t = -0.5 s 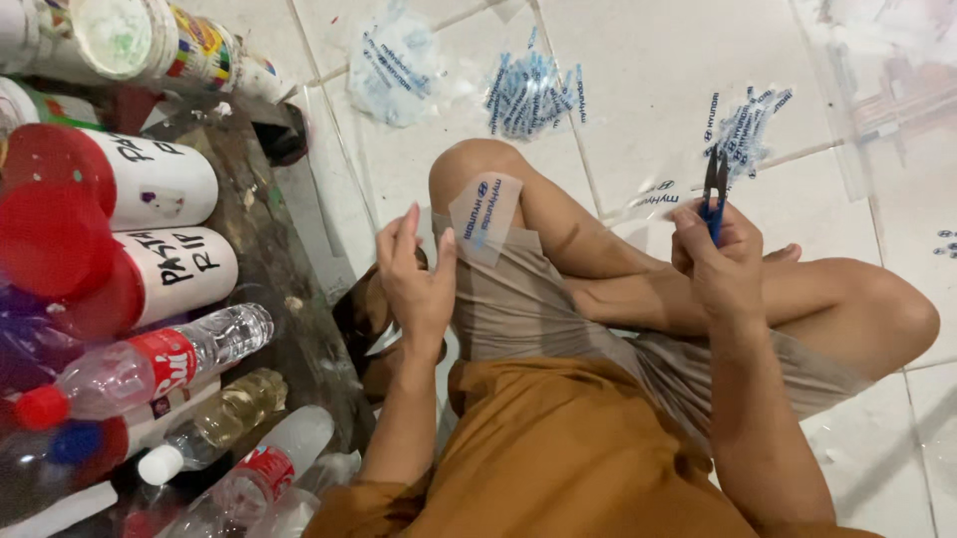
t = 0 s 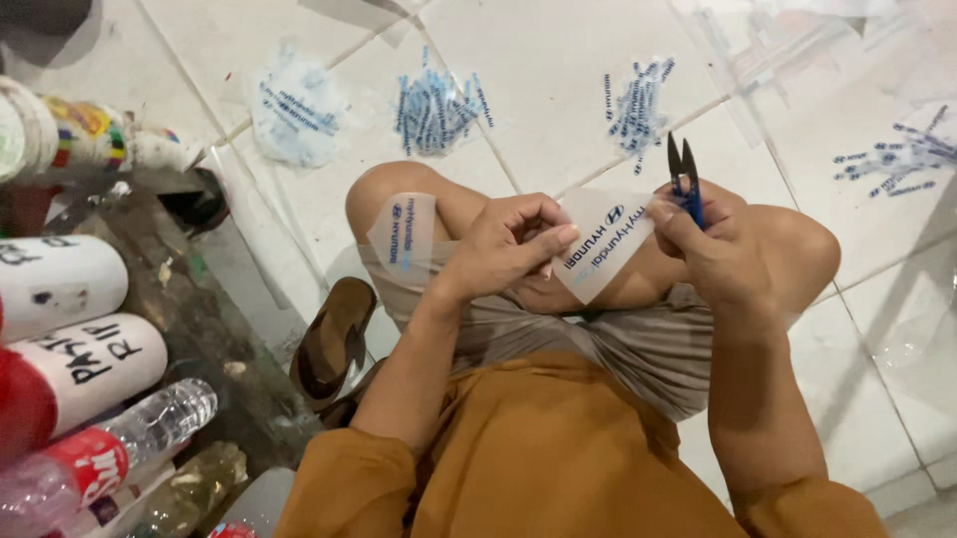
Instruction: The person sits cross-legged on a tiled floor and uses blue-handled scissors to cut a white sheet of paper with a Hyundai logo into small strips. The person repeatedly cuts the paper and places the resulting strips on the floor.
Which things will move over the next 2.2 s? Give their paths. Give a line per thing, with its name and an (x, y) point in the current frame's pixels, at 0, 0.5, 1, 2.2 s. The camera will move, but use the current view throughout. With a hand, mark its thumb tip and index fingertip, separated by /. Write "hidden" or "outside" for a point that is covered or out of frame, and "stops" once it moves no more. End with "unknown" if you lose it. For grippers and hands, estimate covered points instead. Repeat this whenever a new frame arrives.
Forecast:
blue-handled scissors: (685, 182) (719, 243) (754, 305) (822, 334)
translucent white Hyundai logo sheet: (601, 242) (679, 198) (809, 194) (908, 264)
left hand: (574, 234)/(574, 234) (675, 242)/(671, 229) (814, 247)/(799, 232) (896, 311)/(869, 308)
right hand: (652, 201)/(650, 210) (686, 245)/(686, 241) (785, 316)/(717, 308) (846, 351)/(776, 344)

